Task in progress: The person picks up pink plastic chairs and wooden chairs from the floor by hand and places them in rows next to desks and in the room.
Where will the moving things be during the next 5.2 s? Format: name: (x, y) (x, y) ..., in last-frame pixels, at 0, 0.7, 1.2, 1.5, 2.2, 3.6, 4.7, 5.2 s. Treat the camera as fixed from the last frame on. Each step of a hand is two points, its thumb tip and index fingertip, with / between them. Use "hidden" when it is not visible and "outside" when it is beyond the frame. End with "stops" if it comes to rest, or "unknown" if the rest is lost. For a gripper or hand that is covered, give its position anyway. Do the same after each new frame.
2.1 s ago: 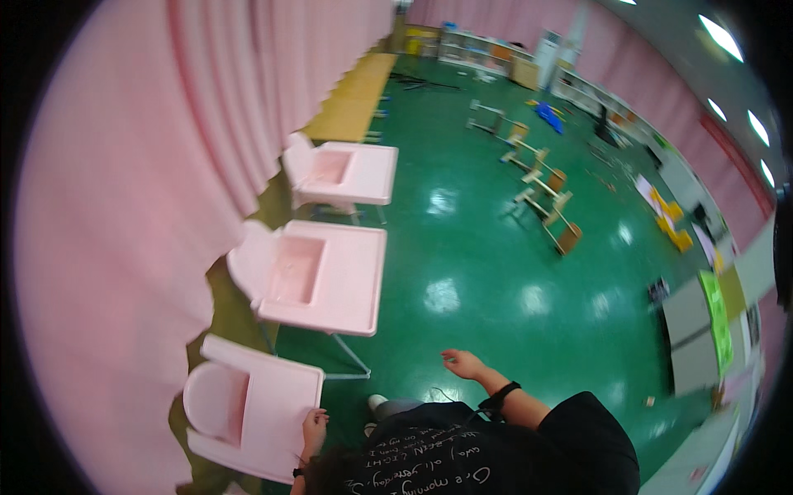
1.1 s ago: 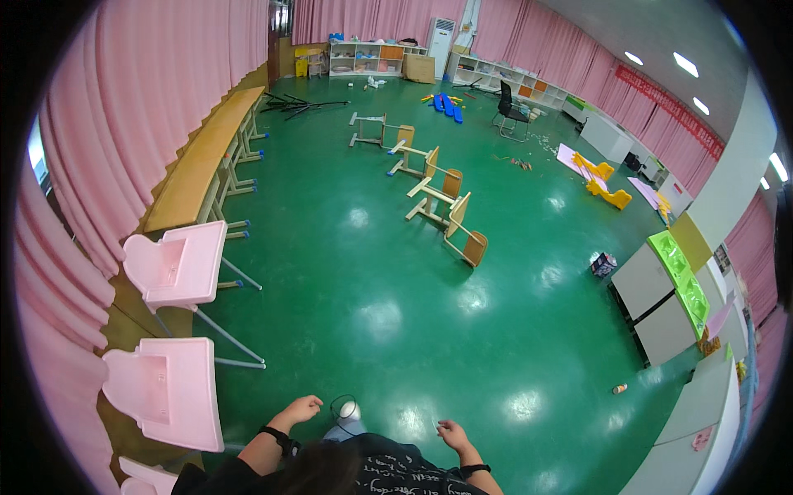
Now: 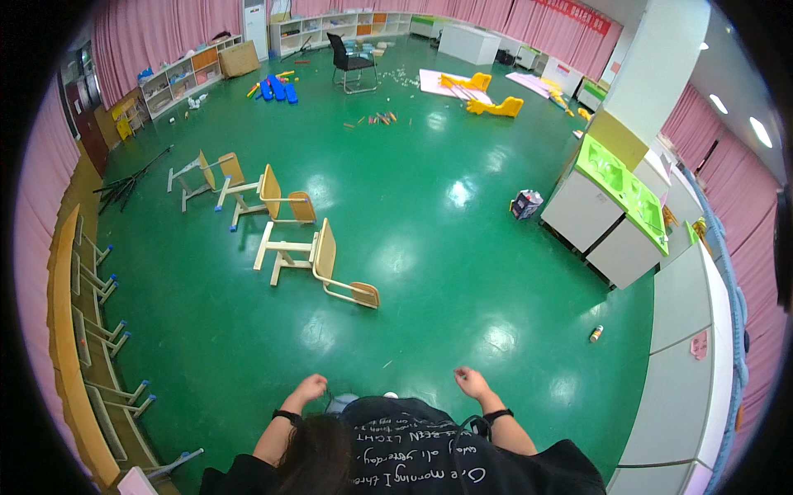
wooden chair with cream metal frame: (322, 252) (322, 252) (322, 252) (324, 256) (322, 245) (323, 243) (307, 241) (302, 260)
left hand: (324, 385)/(326, 382) (334, 292)/(335, 296) (349, 297)/(347, 301) (350, 299)/(349, 309) (332, 275)/(338, 281) (311, 278)/(313, 277) (297, 281)/(306, 282) (294, 300)/(298, 301)
right hand: (456, 376)/(456, 371) (424, 283)/(425, 283) (433, 277)/(432, 280) (437, 274)/(436, 277) (429, 276)/(426, 278) (422, 287)/(421, 288) (375, 268)/(380, 278) (360, 271)/(369, 274)

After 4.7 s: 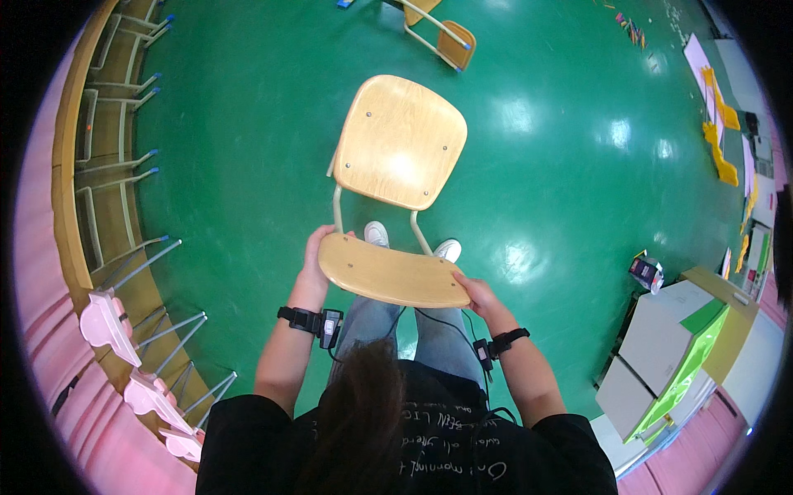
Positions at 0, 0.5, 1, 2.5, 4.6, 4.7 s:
wooden chair with cream metal frame: (396, 158) (368, 174) (352, 151) (149, 192) (105, 224) (104, 224)
left hand: (332, 229)/(347, 230) (316, 241)/(323, 236) (312, 213)/(318, 211) (179, 242)/(181, 239) (109, 257)/(111, 252) (108, 257)/(110, 252)
right hand: (457, 273)/(451, 285) (437, 257)/(444, 271) (446, 192)/(448, 200) (181, 146)/(187, 147) (101, 181)/(108, 183) (101, 181)/(108, 184)

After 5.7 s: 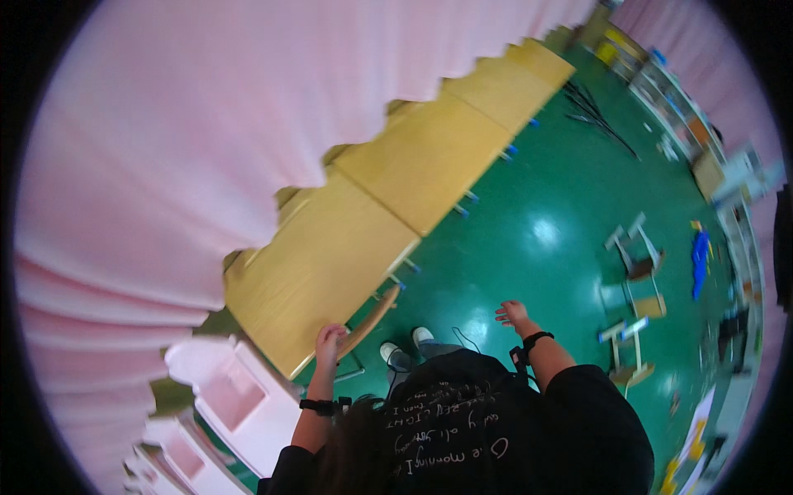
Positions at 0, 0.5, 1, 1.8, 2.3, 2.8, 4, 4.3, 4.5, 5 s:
wooden chair with blue-capped feet: (631, 374) (631, 374) (631, 374) (631, 374) (631, 374) (631, 374) (636, 362) (646, 356) (657, 356) (655, 344)
left hand: (335, 333)/(338, 326) (445, 324)/(448, 321) (548, 314)/(547, 315) (626, 353)/(624, 356) (616, 386)/(614, 387) (601, 399)/(594, 401) (626, 384)/(620, 388) (636, 366)/(632, 370) (631, 360)/(629, 364) (630, 349)/(628, 350)
right hand: (499, 301)/(498, 301) (547, 378)/(543, 376) (569, 418)/(566, 416) (594, 449)/(592, 445) (596, 450)/(593, 447) (596, 433)/(594, 431) (606, 428)/(603, 426) (629, 404)/(620, 405) (639, 391)/(634, 390) (631, 376)/(627, 375)

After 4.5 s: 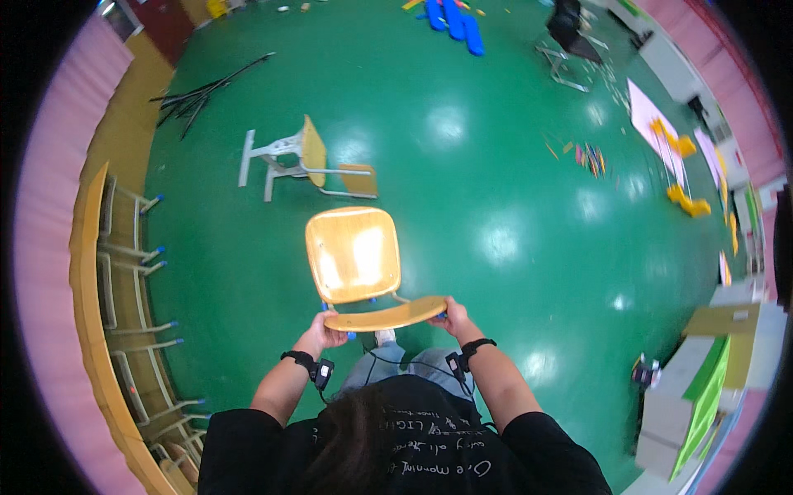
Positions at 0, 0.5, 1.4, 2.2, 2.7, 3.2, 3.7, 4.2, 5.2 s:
wooden chair with blue-capped feet: (356, 262) (331, 263) (274, 334) (211, 371) (176, 382) (153, 389) (140, 388) (134, 389) (132, 390)
left hand: (336, 312)/(345, 316) (296, 320)/(305, 318) (307, 390)/(306, 381) (236, 405)/(237, 398) (199, 413)/(202, 408) (168, 415)/(170, 411) (147, 416)/(152, 409) (138, 427)/(144, 414) (133, 384)/(138, 381)
right hand: (444, 297)/(437, 300) (397, 300)/(393, 303) (322, 297)/(322, 299) (221, 323)/(227, 323) (179, 342)/(184, 341) (152, 351)/(157, 350) (127, 342)/(138, 348) (119, 345)/(126, 356) (149, 311)/(156, 310)

